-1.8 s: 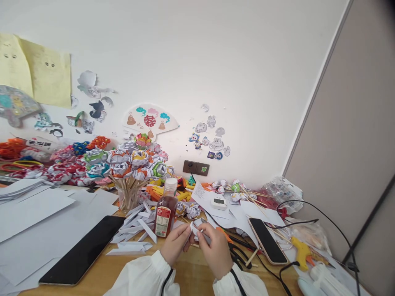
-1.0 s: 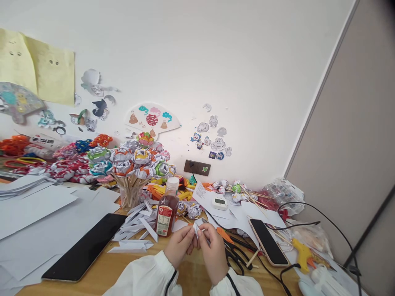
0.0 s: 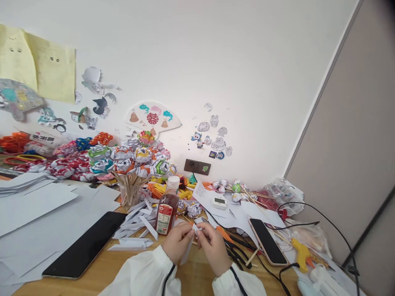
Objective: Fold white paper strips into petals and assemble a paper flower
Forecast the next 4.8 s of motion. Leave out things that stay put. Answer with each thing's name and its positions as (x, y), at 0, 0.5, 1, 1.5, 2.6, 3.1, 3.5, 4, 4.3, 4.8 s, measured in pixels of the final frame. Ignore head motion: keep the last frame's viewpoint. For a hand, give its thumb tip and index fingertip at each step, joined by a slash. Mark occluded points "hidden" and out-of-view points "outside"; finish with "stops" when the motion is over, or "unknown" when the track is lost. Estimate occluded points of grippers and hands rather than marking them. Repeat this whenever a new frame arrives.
folded white paper strip: hidden hidden hidden hidden hidden hidden hidden (229, 222) (214, 241) (207, 243)
left hand: (197, 230)/(194, 245) (194, 231)/(193, 233) (195, 233)/(191, 236) (194, 228)/(192, 235) (186, 219)/(186, 226) (173, 207)/(177, 203) unknown
right hand: (198, 232)/(194, 231) (197, 234)/(194, 238) (195, 238)/(194, 241) (197, 236)/(198, 228) (182, 249)/(182, 262) unknown

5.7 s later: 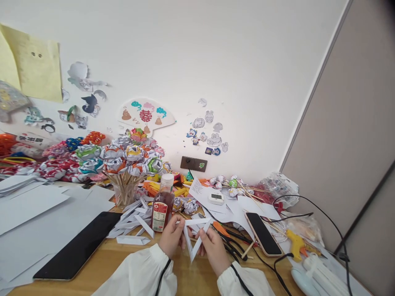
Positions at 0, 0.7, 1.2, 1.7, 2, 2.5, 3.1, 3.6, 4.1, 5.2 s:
joined white paper strips: (189, 229) (189, 230) (189, 230) (190, 232) (191, 233) (192, 233) (184, 240) (181, 242) (189, 229) (183, 244)
folded white paper strip: (199, 241) (198, 243) (194, 243) (195, 240) (195, 241) (196, 240) (194, 244) (190, 246) (193, 234) (193, 245)
left hand: (187, 217)/(184, 224) (187, 218)/(185, 225) (187, 218)/(185, 224) (189, 220)/(187, 227) (190, 221)/(188, 228) (192, 221)/(189, 230) (190, 224)/(187, 232) (188, 224)/(187, 230) (187, 218)/(185, 225) (193, 224)/(188, 233)
right hand: (200, 229)/(197, 238) (197, 231)/(196, 240) (193, 237)/(192, 241) (195, 234)/(194, 238) (196, 233)/(195, 239) (196, 232)/(195, 239) (206, 230)/(204, 228) (197, 237)/(198, 239) (205, 227)/(204, 220) (200, 233)/(200, 237)

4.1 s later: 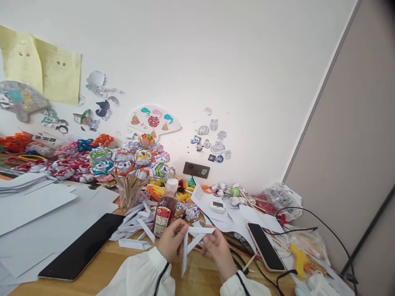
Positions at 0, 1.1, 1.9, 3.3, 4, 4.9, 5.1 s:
joined white paper strips: (191, 236) (185, 251) (185, 242) (193, 249) (194, 243) (187, 237) (186, 236)
folded white paper strip: (195, 242) (194, 253) (199, 243) (209, 234) (201, 243) (185, 255) (185, 262)
left hand: (190, 225)/(187, 232) (196, 231)/(190, 240) (195, 230)/(192, 240) (201, 238)/(196, 244) (196, 234)/(194, 243) unknown
right hand: (207, 235)/(206, 228) (202, 241)/(202, 246) (208, 233)/(208, 237) (203, 239)/(203, 240) (198, 246)/(196, 247) (192, 243)/(188, 240) (193, 248)/(189, 250)

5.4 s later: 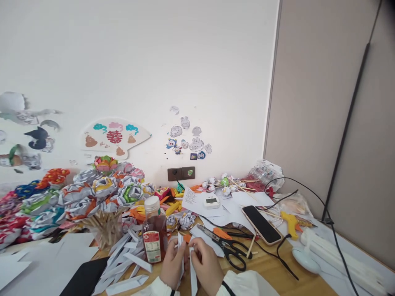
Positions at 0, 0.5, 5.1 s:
right hand: (196, 253)/(190, 249) (188, 248)/(186, 239) (183, 231)/(190, 248)

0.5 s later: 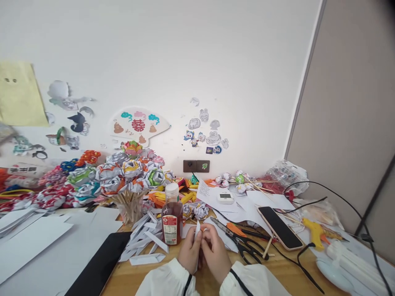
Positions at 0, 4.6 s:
right hand: (203, 237)/(201, 227) (208, 218)/(213, 235)

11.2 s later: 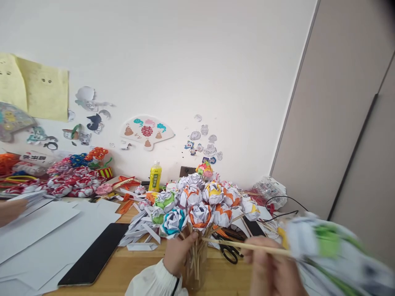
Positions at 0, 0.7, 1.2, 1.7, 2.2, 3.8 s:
green and white paper flower on stick: hidden (235, 204) (228, 203) (229, 199) (227, 202) (230, 216)

